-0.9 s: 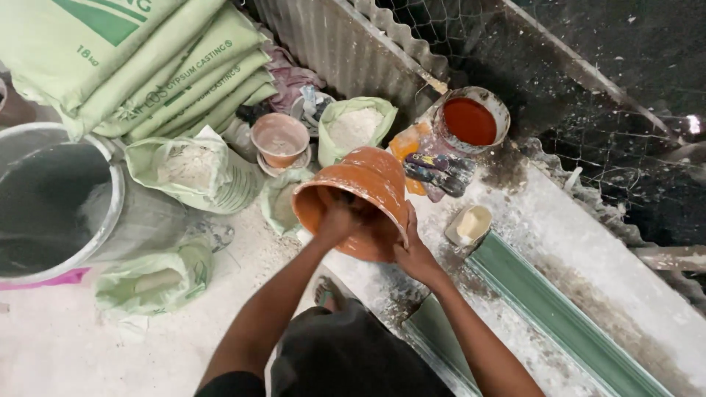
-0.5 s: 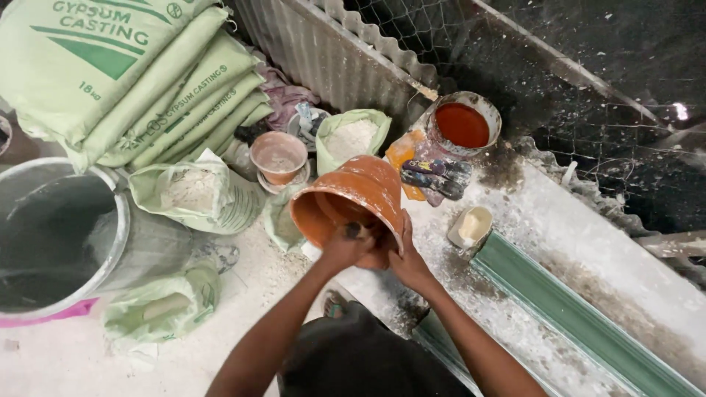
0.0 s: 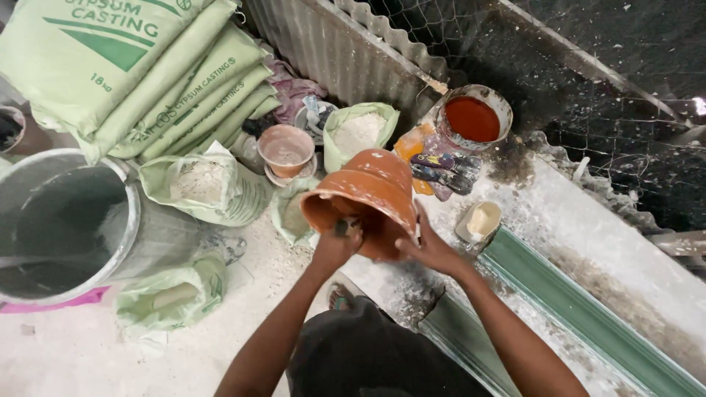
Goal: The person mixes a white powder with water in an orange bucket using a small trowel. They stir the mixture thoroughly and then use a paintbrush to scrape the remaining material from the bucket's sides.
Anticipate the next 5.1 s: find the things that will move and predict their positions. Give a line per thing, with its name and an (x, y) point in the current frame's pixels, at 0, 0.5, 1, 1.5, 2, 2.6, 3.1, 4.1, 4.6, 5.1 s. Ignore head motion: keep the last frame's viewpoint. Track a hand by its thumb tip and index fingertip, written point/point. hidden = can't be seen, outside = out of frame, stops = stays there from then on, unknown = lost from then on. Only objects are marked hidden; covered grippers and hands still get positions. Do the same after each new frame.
orange bucket: (362, 204) (353, 203) (360, 205) (365, 211) (354, 202) (348, 201) (348, 200) (344, 203) (362, 227) (349, 223)
wooden-handled paintbrush: (345, 226) (353, 216) (340, 227) (368, 227) (346, 208) (360, 245) (344, 215) (351, 232) (347, 208) (349, 217)
left hand: (362, 237)/(361, 237) (370, 234)/(370, 227) (351, 235)/(351, 218) (363, 234)/(362, 228) (352, 218)/(351, 204) (368, 241)/(364, 227) (358, 220)/(355, 219) (366, 238)/(361, 225) (352, 210)/(349, 195) (385, 211)/(377, 207)
right hand: (393, 245)/(412, 200) (396, 248)/(410, 202) (394, 247)/(405, 211) (405, 241)/(416, 191) (394, 240)/(410, 200) (380, 242)/(399, 208) (394, 234)/(396, 185) (380, 235)/(397, 202) (397, 201)/(390, 177) (375, 180)/(361, 171)

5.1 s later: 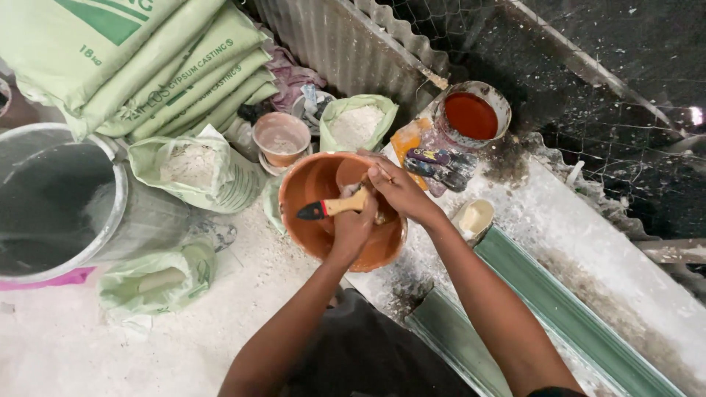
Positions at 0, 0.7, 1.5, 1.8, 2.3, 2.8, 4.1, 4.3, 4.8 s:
orange bucket: (343, 212) (346, 207) (351, 211) (347, 208) (352, 211) (351, 209) (410, 254) (406, 255) (399, 254)
wooden-handled paintbrush: (344, 205) (363, 210) (342, 192) (373, 221) (366, 213) (361, 220) (487, 109) (507, 109) (514, 102)
left hand: (381, 201)/(373, 196) (356, 200)/(357, 202) (355, 206)/(351, 206) (363, 213)/(365, 213) (367, 226)/(368, 218) (363, 245)/(350, 235) (470, 123)/(465, 135) (494, 118)/(491, 125) (471, 116)/(455, 129)
right hand: (372, 168)/(358, 159) (360, 157)/(349, 151) (364, 161)/(350, 154) (361, 160)/(350, 153) (356, 155)/(348, 148) (367, 151)/(354, 147) (477, 250)/(462, 236) (463, 255)/(448, 248) (447, 275)/(439, 262)

